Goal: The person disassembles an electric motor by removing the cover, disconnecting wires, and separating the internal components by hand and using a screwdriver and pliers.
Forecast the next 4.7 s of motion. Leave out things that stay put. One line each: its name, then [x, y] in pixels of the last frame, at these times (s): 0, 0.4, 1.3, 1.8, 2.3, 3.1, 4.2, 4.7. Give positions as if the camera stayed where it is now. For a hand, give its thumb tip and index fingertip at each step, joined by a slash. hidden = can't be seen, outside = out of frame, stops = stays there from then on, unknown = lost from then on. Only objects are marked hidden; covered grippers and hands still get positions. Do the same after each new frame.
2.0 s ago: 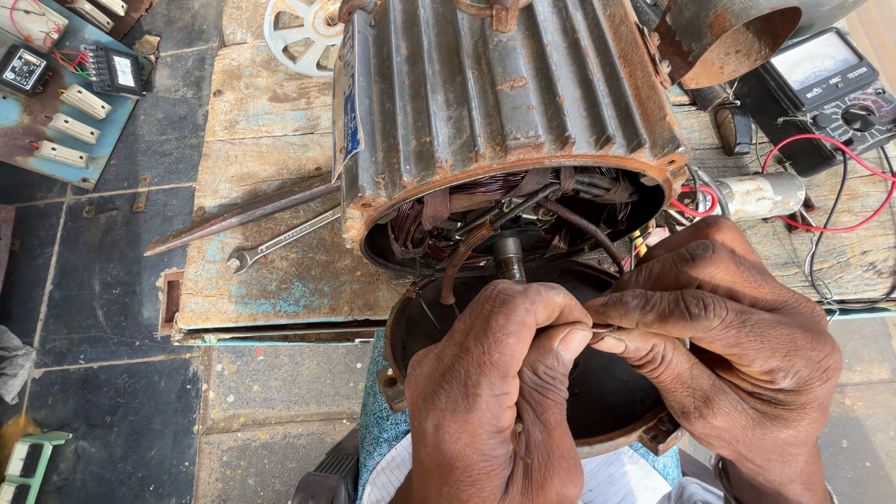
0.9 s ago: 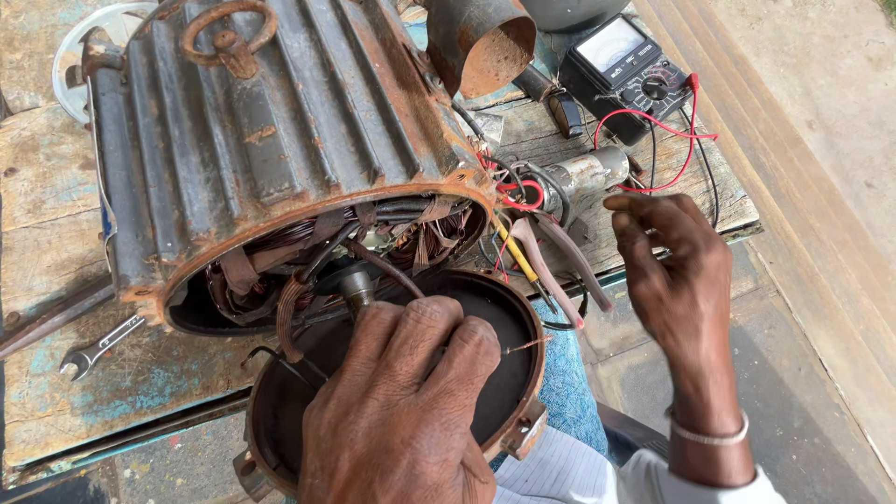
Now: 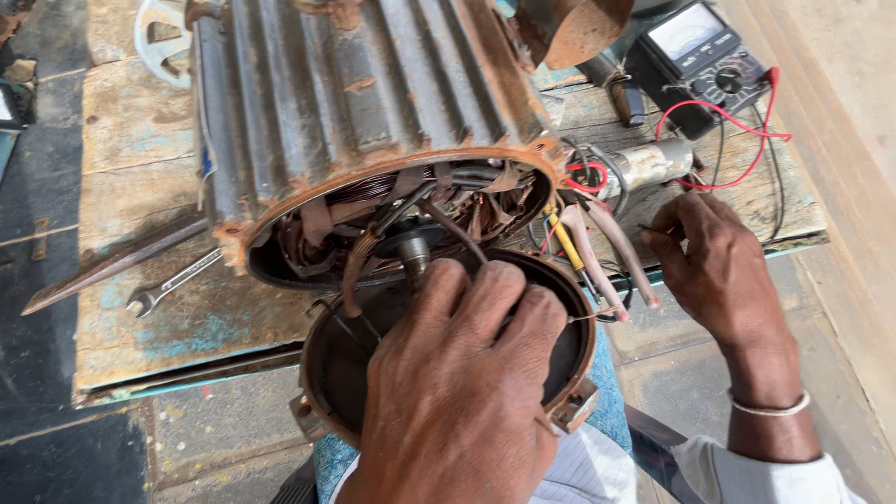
small piece of green sandpaper: hidden hidden hidden hidden hidden hidden [615, 225] [609, 264]
pink-handled pliers: [596, 244] [596, 244] [596, 244] [632, 210] [644, 211] [653, 213] [602, 216] [602, 216]
left hand: [533, 407]/[545, 322] [530, 411]/[551, 315] [528, 338]/[535, 300] [522, 332]/[527, 299] [527, 356]/[541, 306] [531, 347]/[538, 299] [520, 372]/[546, 303] [514, 374]/[545, 304]
right hand: [648, 241]/[662, 229] [676, 249]/[643, 249] [605, 267]/[637, 222] [601, 231]/[598, 204] [563, 244]/[566, 236] [580, 246]/[577, 217] [626, 233]/[634, 235] [629, 278]/[612, 256]

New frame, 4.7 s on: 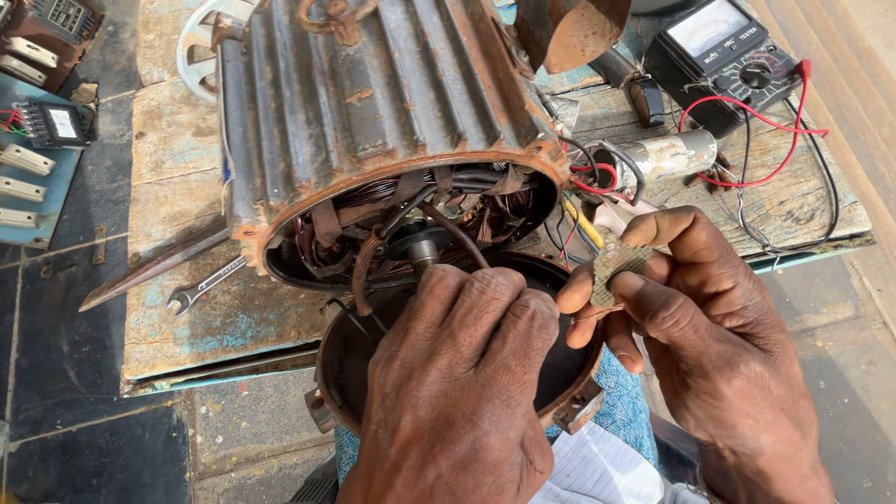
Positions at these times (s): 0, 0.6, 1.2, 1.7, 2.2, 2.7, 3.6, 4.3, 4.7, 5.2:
motor lead wire with bare copper tip: [580, 324] [578, 322] [562, 324] [567, 330] [573, 335] [578, 341] hidden hidden hidden hidden
small piece of green sandpaper: [616, 269] [614, 290] [600, 279] [576, 298] [595, 310] [744, 344] [617, 295] [591, 318] [747, 363] [581, 322]
left hand: [516, 376]/[546, 307] [520, 411]/[537, 337] [519, 403]/[535, 334] [553, 376]/[534, 341] [547, 379]/[543, 324] [549, 386]/[545, 346] [538, 392]/[544, 344] [548, 365]/[536, 327] [542, 369]/[540, 336] [530, 366]/[536, 326]
right hand: [636, 282]/[619, 261] [662, 277]/[615, 239] [643, 277]/[599, 264] [612, 324]/[581, 278] [569, 336]/[579, 304] [742, 318]/[708, 327] [610, 326]/[600, 310] [551, 334]/[584, 288] [595, 370]/[630, 332] [535, 350]/[585, 288]

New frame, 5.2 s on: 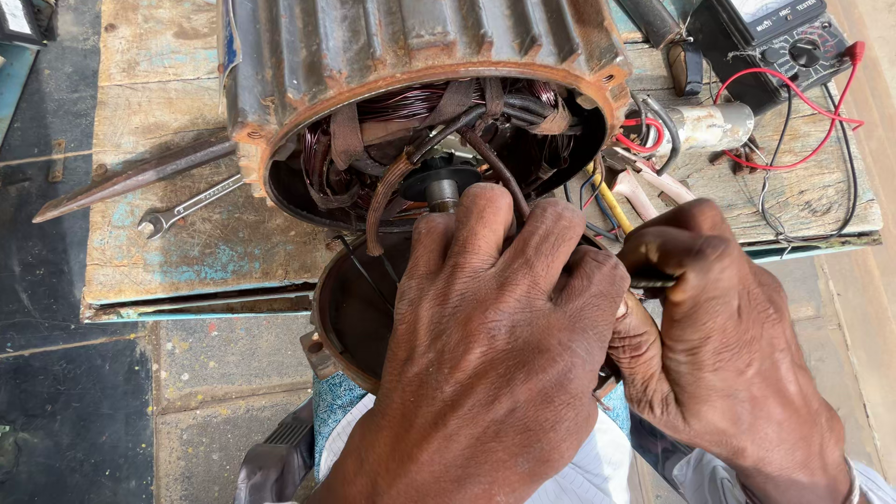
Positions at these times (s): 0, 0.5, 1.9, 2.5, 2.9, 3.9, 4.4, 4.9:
small piece of green sandpaper: [650, 284] [844, 295] [671, 273] [671, 288] [672, 299] [655, 331] [680, 367] [633, 323]
left hand: [594, 325]/[604, 282] [628, 341]/[646, 289] [603, 321]/[613, 254] [609, 341]/[627, 292] [590, 338]/[608, 290] [580, 343]/[607, 273] [577, 364]/[597, 289] [574, 358]/[598, 269]
right hand: [590, 310]/[659, 247] [766, 322]/[783, 338] [651, 325]/[644, 279] [771, 340]/[765, 332] [590, 309]/[646, 272] [610, 331]/[636, 299] [659, 364]/[662, 334] [606, 327]/[635, 274]

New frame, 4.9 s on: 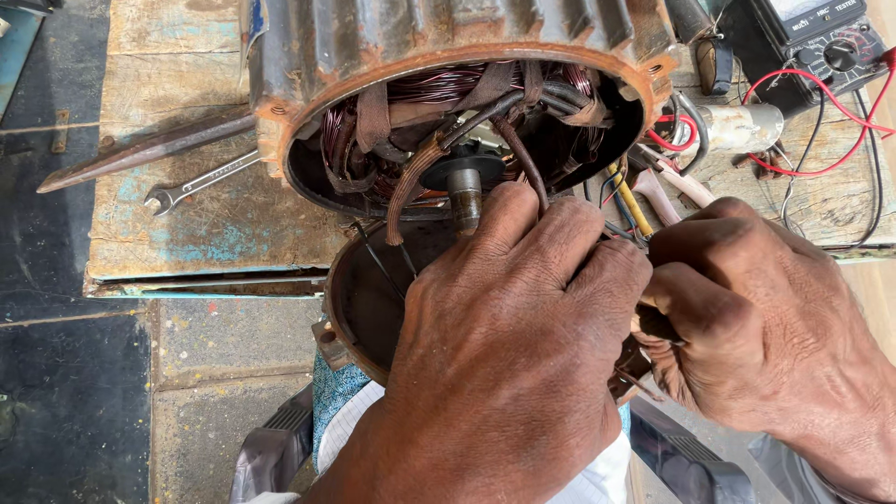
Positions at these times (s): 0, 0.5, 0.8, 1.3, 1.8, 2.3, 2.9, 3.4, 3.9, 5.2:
motor lead wire with bare copper tip: hidden [680, 303] [682, 305] [685, 307] [673, 305] [662, 304] [689, 302] [680, 302] [670, 303] hidden
small piece of green sandpaper: [655, 322] [782, 268] [691, 257] outside [676, 329] [779, 329] [870, 302] [689, 244] [787, 272] hidden
left hand: [599, 357]/[629, 265] [628, 343]/[646, 275] [655, 331]/[647, 285] [647, 341]/[650, 287] [626, 359]/[642, 286] [628, 368]/[630, 290] [654, 353]/[651, 282] [646, 336]/[650, 281] [637, 332]/[644, 275] [597, 387]/[640, 307]
right hand: [626, 325]/[660, 271] [793, 293]/[797, 300] [658, 321]/[633, 261] [834, 294]/[827, 318] [649, 301]/[678, 266] [687, 330]/[742, 299] [776, 325]/[811, 318] [675, 294]/[648, 270] [849, 280]/[823, 300] [667, 412]/[690, 371]

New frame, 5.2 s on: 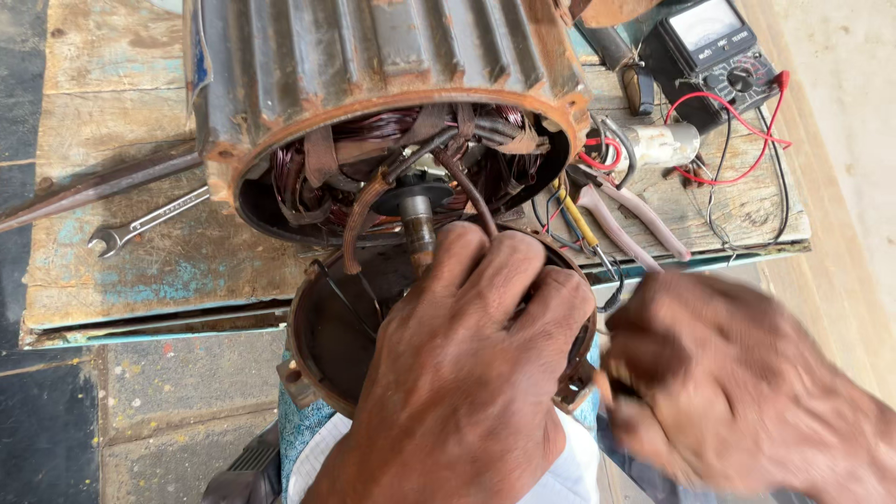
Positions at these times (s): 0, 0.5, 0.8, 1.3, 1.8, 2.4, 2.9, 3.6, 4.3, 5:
motor lead wire with bare copper tip: hidden hidden [612, 337] [593, 316] [615, 304] [624, 304] [601, 310] hidden hidden [592, 327]
small piece of green sandpaper: hidden [592, 346] [742, 434] [668, 401] [708, 258] [697, 248] [631, 257] [624, 293] [616, 344] [685, 290]
left hand: [539, 391]/[569, 313] [528, 418]/[557, 315] [552, 381]/[572, 308] [555, 341]/[561, 282] [562, 351]/[586, 281] [582, 347]/[597, 283] [556, 350]/[576, 307] [551, 347]/[554, 300] [543, 348]/[549, 315] [544, 356]/[558, 315]
right hand: [611, 408]/[626, 368] [558, 337]/[587, 302] [629, 453]/[654, 433] [578, 419]/[633, 351] [648, 290]/[671, 281] [680, 262]/[678, 282] [650, 345]/[617, 264] [583, 324]/[612, 285] [589, 333]/[599, 311] [616, 351]/[647, 288]

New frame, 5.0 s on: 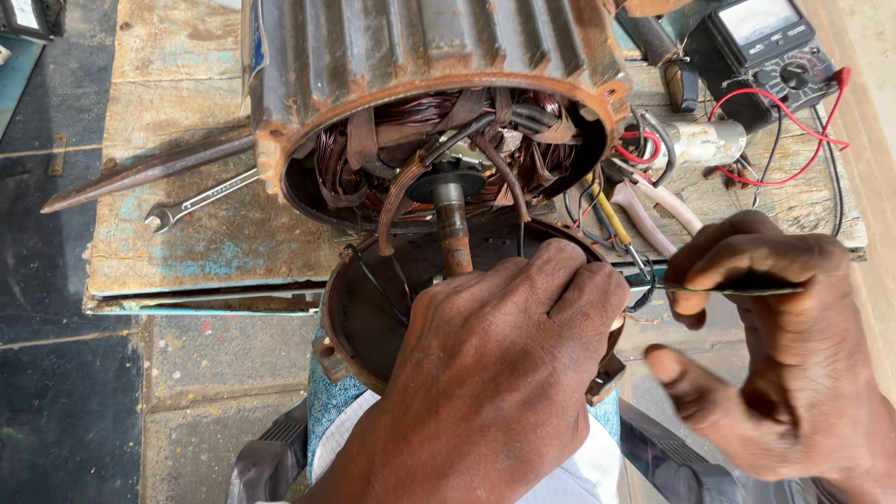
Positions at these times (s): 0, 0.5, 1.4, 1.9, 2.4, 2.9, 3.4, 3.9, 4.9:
motor lead wire with bare copper tip: [638, 319] [642, 320] [650, 321] hidden hidden hidden [652, 314] [649, 322] [643, 339]
small piece of green sandpaper: [742, 290] [723, 344] [827, 350] [665, 268] [717, 274] [698, 291] [754, 289] [689, 358] [758, 430]
left hand: [585, 346]/[603, 304] [596, 335]/[603, 306] [607, 346]/[617, 309] [639, 360]/[628, 313] [664, 389]/[655, 338] [651, 374]/[643, 322] [619, 355]/[612, 306] [621, 376]/[612, 325] [619, 382]/[613, 325]
right hand: [659, 348]/[699, 285] [660, 373]/[693, 340] [762, 324]/[711, 293] [679, 313]/[635, 298] [743, 315]/[728, 322] [651, 356]/[654, 311] [649, 350]/[712, 300] [626, 355]/[667, 330] [652, 414]/[696, 392]

